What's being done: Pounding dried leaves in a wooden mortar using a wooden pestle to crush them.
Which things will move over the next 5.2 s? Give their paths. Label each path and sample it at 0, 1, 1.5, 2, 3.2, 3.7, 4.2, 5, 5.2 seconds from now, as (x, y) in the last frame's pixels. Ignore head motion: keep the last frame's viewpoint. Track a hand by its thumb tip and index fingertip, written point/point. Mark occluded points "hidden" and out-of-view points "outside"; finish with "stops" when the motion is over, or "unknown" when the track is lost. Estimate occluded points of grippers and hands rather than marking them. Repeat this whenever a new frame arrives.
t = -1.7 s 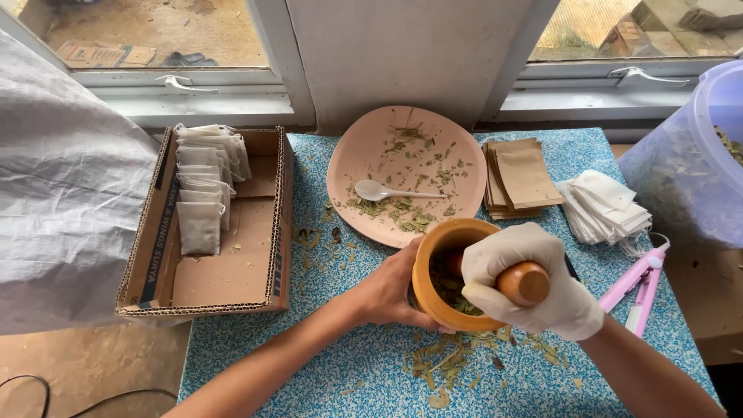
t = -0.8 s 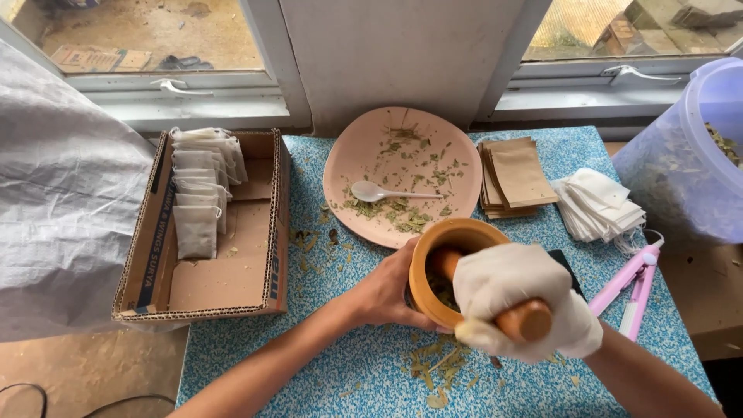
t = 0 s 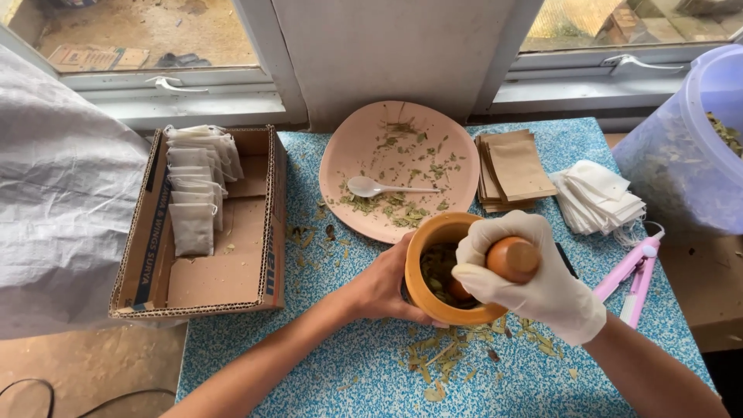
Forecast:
wooden pestle: (490, 272) (490, 296) (508, 279) (495, 256) (527, 277) (476, 291) (490, 256) (496, 280) (478, 265)
right hand: (454, 273)/(473, 280) (453, 319)/(491, 338) (463, 300)/(496, 322) (479, 233)/(493, 255) (511, 281)/(534, 301) (430, 319)/(463, 331) (458, 239)/(474, 251) (466, 307)/(492, 306) (442, 269)/(468, 276)

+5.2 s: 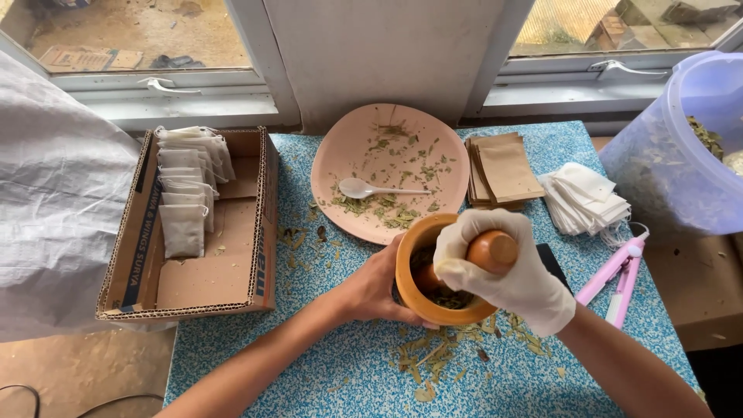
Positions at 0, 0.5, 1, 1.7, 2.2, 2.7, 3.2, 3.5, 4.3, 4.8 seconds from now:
wooden pestle: (464, 262) (483, 276) (477, 279) (487, 251) (463, 291) (472, 254) (470, 271) (476, 286) (466, 288) (474, 298)
right hand: (428, 267)/(455, 273) (450, 311)/(486, 310) (439, 328)/(469, 316) (476, 218)/(485, 231) (417, 330)/(455, 330) (434, 258)/(458, 271) (437, 293)/(459, 297) (437, 312)/(471, 319) (437, 324)/(470, 320) (455, 342)/(476, 335)

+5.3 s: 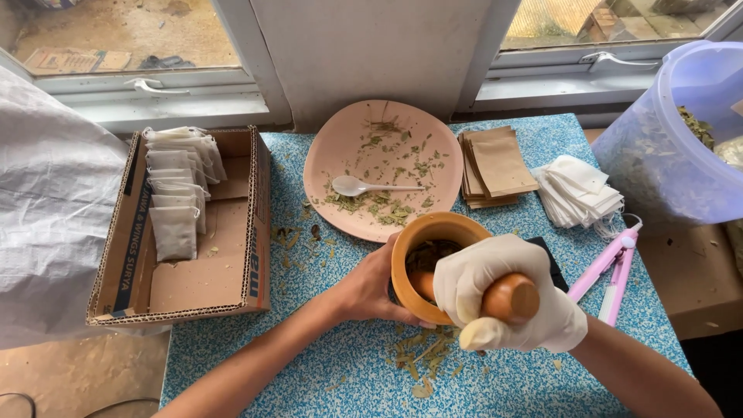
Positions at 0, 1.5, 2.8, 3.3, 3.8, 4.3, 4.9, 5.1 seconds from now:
wooden pestle: (474, 293) (466, 277) (466, 298) (467, 271) (473, 268) (472, 293) (474, 267) (485, 281)
right hand: (462, 340)/(474, 324) (419, 299)/(453, 305) (429, 361)/(451, 332) (427, 306)/(451, 294) (450, 280)/(466, 275) (436, 346)/(454, 322) (448, 273)/(470, 283) (482, 326)/(504, 309)

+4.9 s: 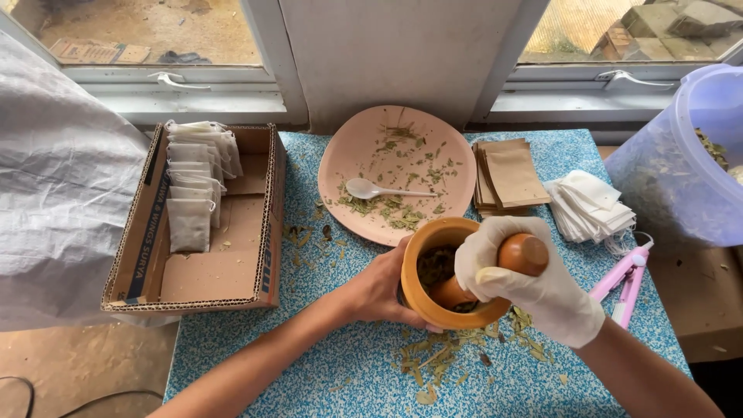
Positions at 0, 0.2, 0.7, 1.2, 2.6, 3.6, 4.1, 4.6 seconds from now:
wooden pestle: (491, 272) (503, 286) (493, 290) (493, 275) (487, 279) (493, 293) (499, 278) (486, 292)
right hand: (465, 276)/(486, 288) (500, 329)/(520, 315) (451, 333)/(484, 331) (458, 273)/(482, 284) (449, 294)/(467, 301) (454, 330)/(479, 320) (474, 273)/(500, 288) (440, 323)/(476, 328)

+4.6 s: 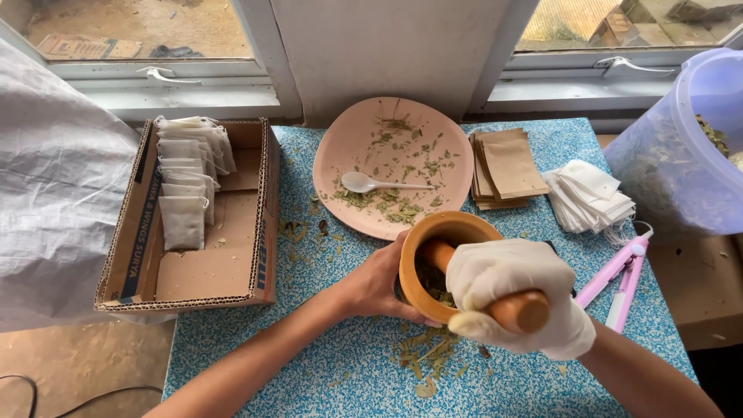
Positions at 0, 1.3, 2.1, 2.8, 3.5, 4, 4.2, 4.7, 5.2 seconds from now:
wooden pestle: (483, 284) (477, 261) (484, 265) (494, 253) (530, 289) (496, 274) (474, 267) (489, 284) (486, 283)
right hand: (437, 317)/(474, 321) (444, 274)/(469, 286) (443, 284)/(471, 293) (491, 239)/(496, 252) (499, 298)/(526, 318) (454, 279)/(488, 305) (434, 279)/(461, 295) (465, 310)/(485, 316) (442, 306)/(476, 318)

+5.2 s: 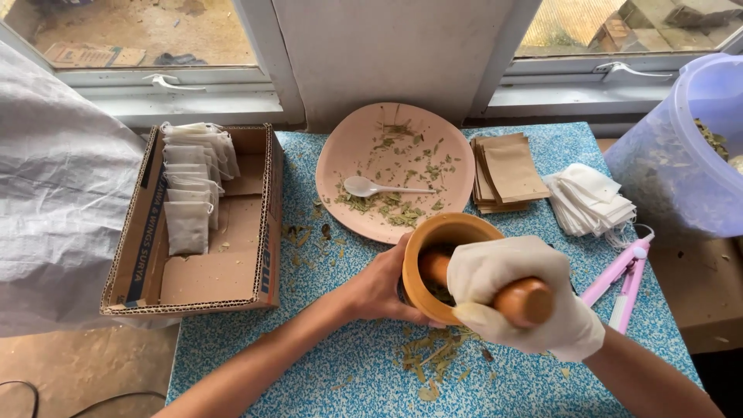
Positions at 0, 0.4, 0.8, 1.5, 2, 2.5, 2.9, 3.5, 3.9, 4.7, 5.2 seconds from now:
wooden pestle: (485, 286) (475, 282) (474, 287) (474, 287) (482, 270) (533, 283) (486, 251) (477, 274) (478, 287) (478, 283) (479, 259)
right hand: (442, 308)/(476, 320) (432, 284)/(459, 302) (442, 316)/(461, 309) (440, 316)/(460, 318) (443, 291)/(465, 303) (522, 302)/(545, 318) (444, 248)/(464, 256) (440, 279)/(460, 282) (446, 306)/(468, 306) (432, 308)/(466, 318) (443, 251)/(464, 267)

